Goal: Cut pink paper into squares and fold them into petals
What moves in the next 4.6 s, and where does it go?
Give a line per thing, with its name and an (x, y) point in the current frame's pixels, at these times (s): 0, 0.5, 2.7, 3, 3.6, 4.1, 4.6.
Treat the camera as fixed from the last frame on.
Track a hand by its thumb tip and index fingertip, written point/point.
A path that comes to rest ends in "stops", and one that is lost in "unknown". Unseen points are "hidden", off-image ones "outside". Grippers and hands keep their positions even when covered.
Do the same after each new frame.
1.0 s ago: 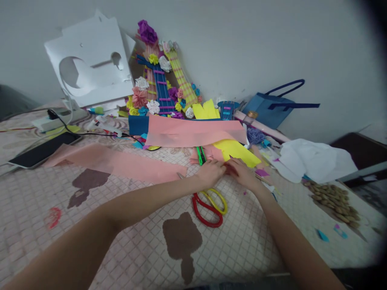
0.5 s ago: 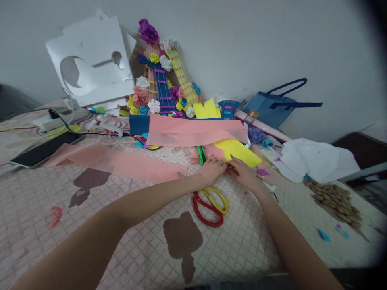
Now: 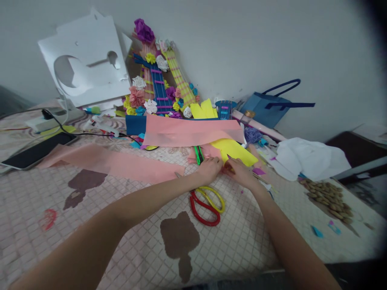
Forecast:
red and yellow scissors: (201, 198) (201, 198) (201, 198) (201, 198) (203, 197) (197, 169) (169, 173)
long pink paper strip: (118, 163) (118, 163) (118, 163) (118, 163) (119, 165) (121, 175) (106, 193)
pink paper square: (221, 171) (216, 172) (204, 159) hidden hidden hidden hidden
left hand: (217, 169)/(220, 167) (197, 157)/(200, 156) (198, 161)/(200, 161) (196, 159)/(196, 158) (160, 192)/(166, 183) (161, 208)/(161, 210) (99, 257)/(121, 245)
right hand: (224, 169)/(225, 169) (222, 170)/(221, 171) (207, 154)/(208, 150) (204, 166)/(205, 159) (208, 203)/(205, 191) (198, 175)/(199, 166) (174, 177)/(172, 169)

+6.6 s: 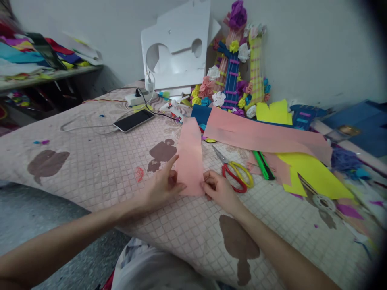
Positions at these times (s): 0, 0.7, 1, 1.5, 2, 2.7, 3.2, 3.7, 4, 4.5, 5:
left hand: (183, 185)/(179, 156) (179, 188)/(183, 169) (180, 189)/(184, 173) (181, 191)/(183, 175) (181, 193)/(183, 177) (177, 192)/(182, 176) (182, 209)/(198, 201) (182, 223)/(196, 202) (169, 229)/(183, 203) (174, 186)/(192, 180) (185, 184)/(199, 166)
right hand: (201, 184)/(202, 183) (203, 193)/(201, 177) (203, 191)/(200, 178) (204, 196)/(200, 180) (206, 196)/(200, 182) (205, 196)/(198, 186) (207, 195)/(199, 188) (201, 223)/(190, 201) (208, 226)/(198, 203) (216, 211)/(206, 190) (231, 198)/(223, 187)

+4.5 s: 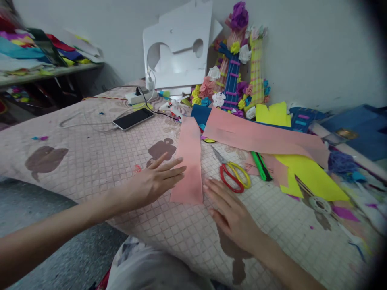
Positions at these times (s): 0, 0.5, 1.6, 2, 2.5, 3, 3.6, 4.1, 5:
red and yellow scissors: (229, 171) (229, 171) (251, 168) (259, 166) (277, 177) (256, 174) (253, 175) (261, 191) (251, 198)
long pink paper strip: (189, 160) (190, 158) (191, 154) (190, 164) (189, 163) (191, 169) (191, 169) (191, 161) (188, 156)
left hand: (171, 185)/(189, 179) (182, 183)/(197, 165) (193, 174)/(204, 176) (193, 173)/(198, 173) (214, 157)/(211, 156) (213, 165)/(210, 161) (222, 159)/(216, 159) (213, 144)/(213, 143) (207, 137)/(206, 137)
right hand: (212, 210)/(204, 189) (229, 198)/(221, 187) (245, 182)/(248, 168) (252, 180)/(254, 165) (259, 181)/(260, 177) (243, 174)/(245, 175) (236, 178)/(245, 176) (274, 183)/(244, 188) (264, 187)/(235, 201)

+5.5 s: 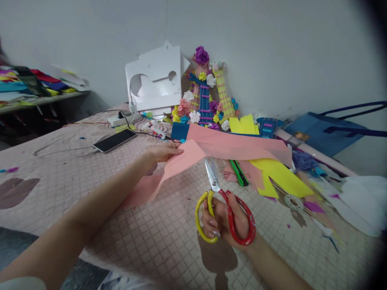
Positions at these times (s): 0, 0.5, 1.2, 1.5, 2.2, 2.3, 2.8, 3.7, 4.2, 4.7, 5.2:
long pink paper strip: (166, 172) (169, 174) (167, 177) (166, 176) (165, 178) (164, 177) (164, 177) (166, 180) (165, 180) (168, 184) (168, 184)
left hand: (183, 153)/(186, 153) (182, 161)/(188, 159) (181, 169)/(188, 164) (180, 167)/(187, 163) (180, 168)/(187, 163) (180, 167)/(187, 163) (178, 167)/(187, 162) (180, 172)/(187, 166) (180, 172)/(187, 167) (181, 179)/(191, 173) (181, 179)/(191, 172)
right hand: (230, 190)/(208, 210) (228, 192)/(207, 214) (227, 194)/(208, 214) (226, 196)/(206, 214) (212, 204)/(199, 205) (218, 201)/(205, 212) (223, 196)/(210, 215) (226, 195)/(214, 217) (227, 195)/(212, 217) stops

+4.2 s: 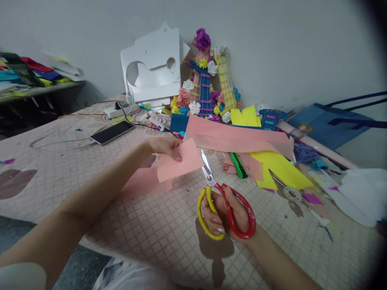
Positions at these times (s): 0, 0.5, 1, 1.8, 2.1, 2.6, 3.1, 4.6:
red and yellow scissors: (220, 199) (220, 198) (219, 199) (220, 198) (220, 198) (220, 198) (220, 198) (221, 183)
long pink paper strip: (163, 172) (166, 175) (166, 175) (166, 177) (167, 179) (167, 180) (167, 181) (165, 175)
left hand: (178, 164)/(186, 159) (179, 171)/(189, 164) (179, 170)/(190, 164) (180, 173)/(193, 166) (183, 176)/(192, 170) (184, 176)/(194, 170) (184, 180)/(193, 174) (194, 161)/(197, 159)
right hand: (225, 186)/(210, 207) (227, 185)/(211, 206) (228, 186)/(209, 207) (227, 187)/(210, 206) (228, 185)/(210, 205) (228, 187)/(210, 206) (228, 185)/(211, 205) (212, 158)/(214, 161)

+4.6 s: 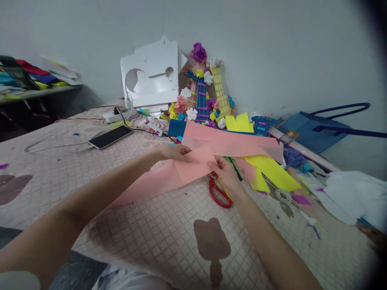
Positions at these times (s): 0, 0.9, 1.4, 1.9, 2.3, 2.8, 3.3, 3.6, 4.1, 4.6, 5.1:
long pink paper strip: (165, 179) (196, 146) (189, 148) stops
pink paper square: hidden (221, 160) (209, 177) (187, 178) (183, 183) (186, 181) (184, 189) stops
left hand: (192, 165)/(194, 163) (181, 130)/(180, 130) (203, 180)/(205, 166) (184, 184)/(183, 179) (171, 202)/(178, 176) (173, 192)/(179, 185) (172, 203)/(174, 206) (179, 198)/(179, 201) (178, 198)/(182, 194) (180, 205)/(180, 201) (179, 200)/(178, 203)
right hand: (209, 162)/(211, 165) (234, 159)/(235, 162) (221, 165)/(221, 164) (202, 187)/(201, 174) (195, 196)/(191, 198) (196, 196)/(191, 188) (194, 203)/(191, 205) (190, 199)/(191, 202) (190, 198)/(191, 201) (190, 204)/(189, 203) (190, 201)/(191, 204)

